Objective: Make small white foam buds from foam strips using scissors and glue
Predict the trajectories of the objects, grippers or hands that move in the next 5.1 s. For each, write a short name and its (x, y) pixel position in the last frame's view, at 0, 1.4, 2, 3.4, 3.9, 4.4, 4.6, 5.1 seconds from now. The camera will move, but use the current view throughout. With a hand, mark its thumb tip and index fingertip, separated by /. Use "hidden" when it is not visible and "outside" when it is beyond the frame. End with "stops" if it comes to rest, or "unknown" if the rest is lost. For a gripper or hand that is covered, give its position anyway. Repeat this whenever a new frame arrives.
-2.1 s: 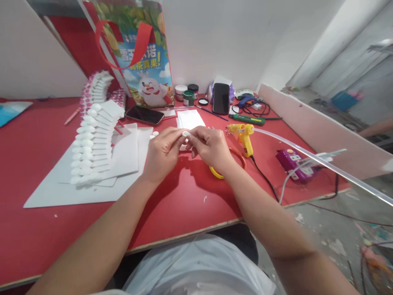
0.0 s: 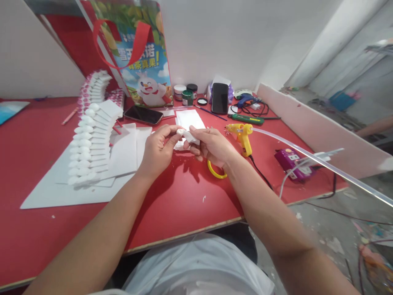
small white foam bud with wrapping strip: (186, 134) (184, 136) (183, 135) (176, 137) (177, 137) (185, 139) (183, 138) (180, 137)
left hand: (184, 132)/(184, 132) (189, 139)/(189, 135) (183, 131)/(183, 130) (185, 145)/(182, 143) (181, 148)/(178, 143) (183, 139)/(187, 134) (183, 140)/(188, 134) (183, 136)/(185, 135)
right hand: (186, 122)/(186, 140) (188, 139)/(195, 152) (193, 113)/(182, 139) (182, 135)/(178, 140) (178, 140)/(178, 141) (188, 123)/(183, 141) (181, 132)/(183, 142) (182, 134)/(187, 144)

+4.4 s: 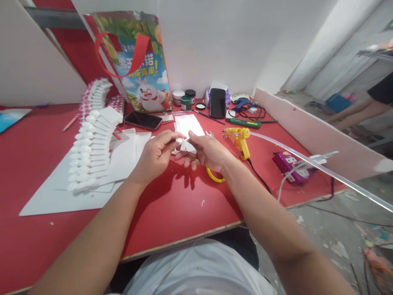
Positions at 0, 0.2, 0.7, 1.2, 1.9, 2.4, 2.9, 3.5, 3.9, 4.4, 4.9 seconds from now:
right hand: (187, 128)/(182, 146) (180, 137)/(182, 147) (181, 139)/(186, 148) (185, 137)/(180, 141) (177, 140)/(185, 144) (183, 142)/(185, 150) (186, 141)/(186, 148) (183, 139)/(187, 145) (183, 138)/(189, 144) (185, 142)/(186, 148) (188, 144)/(187, 149)

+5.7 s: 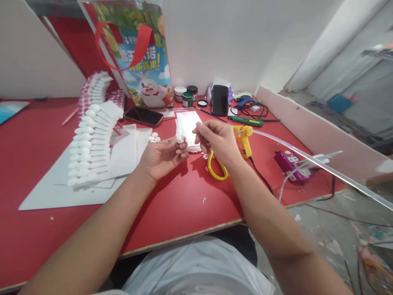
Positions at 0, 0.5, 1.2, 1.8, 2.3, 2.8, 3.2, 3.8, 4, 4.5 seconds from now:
small white foam bud with wrapping strip: (180, 137) (182, 139) (189, 140) (188, 139) (183, 137) stops
yellow hot glue gun: (243, 134) (243, 134) (243, 134) (250, 126) (214, 138) (212, 141) stops
left hand: (183, 140)/(184, 139) (184, 142)/(184, 140) (193, 144)/(186, 142) (188, 140)/(184, 139) (187, 138)/(181, 138) (188, 140)/(182, 139) (187, 138)/(181, 137) (187, 139)/(182, 139) (188, 140)/(183, 139) (185, 138)/(180, 137)
right hand: (194, 121)/(195, 134) (187, 127)/(191, 139) (234, 151)/(246, 159) (236, 131)/(236, 138) (210, 143)/(211, 159) (206, 147)/(213, 165) (206, 148)/(217, 167) (207, 147)/(218, 165) (206, 147)/(219, 166) (206, 149)/(222, 165)

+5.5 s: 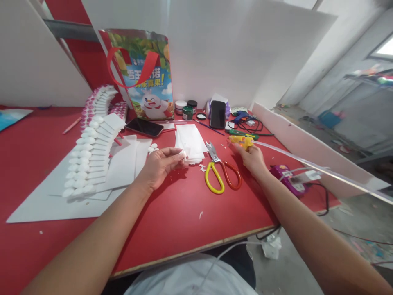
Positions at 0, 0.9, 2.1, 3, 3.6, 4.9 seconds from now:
small white foam bud with wrapping strip: (184, 155) (188, 153) (192, 158) (190, 158) (187, 159) (183, 156)
left hand: (187, 155)/(182, 152) (189, 155)/(188, 152) (195, 159)/(193, 158) (194, 158)/(187, 158) (195, 162)/(186, 159) (188, 154)/(181, 157)
right hand: (234, 141)/(240, 152) (197, 159)/(191, 148) (197, 157)/(192, 161) (197, 160)/(188, 160) (193, 165)/(185, 159) (192, 171)/(180, 157)

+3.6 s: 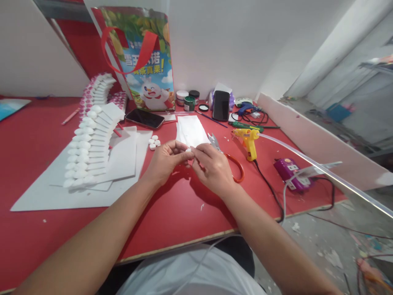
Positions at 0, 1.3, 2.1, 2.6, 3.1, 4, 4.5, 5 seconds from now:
left hand: (197, 155)/(187, 151) (190, 146)/(183, 149) (196, 152)/(187, 148) (192, 153)/(192, 154) (194, 149)/(196, 149) (194, 150)/(196, 150) stops
right hand: (195, 158)/(187, 151) (194, 163)/(181, 149) (201, 158)/(186, 147) (190, 153)/(194, 153) (193, 151)/(196, 149) stops

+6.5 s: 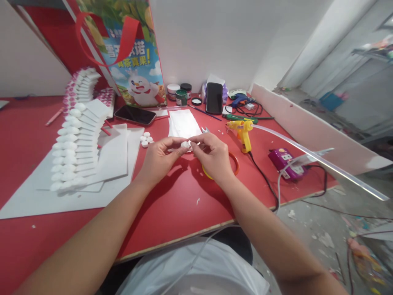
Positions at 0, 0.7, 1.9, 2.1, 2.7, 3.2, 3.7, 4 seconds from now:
scissors with yellow and red handles: (221, 161) (221, 161) (221, 161) (221, 161) (221, 161) (216, 151) (228, 166) (218, 171)
left hand: (192, 147)/(189, 142) (188, 149)/(185, 147) (185, 138)/(181, 139) (188, 140)/(186, 143) (190, 150)/(185, 143) (186, 146)/(184, 139) (191, 149)/(188, 143) (194, 151)/(190, 146)
right hand: (191, 143)/(189, 144) (190, 147)/(188, 150) (187, 147)/(186, 144) (184, 151)/(183, 145) (216, 156)/(217, 147) (217, 161)/(222, 154) (212, 176)/(221, 161) (199, 187)/(212, 165)

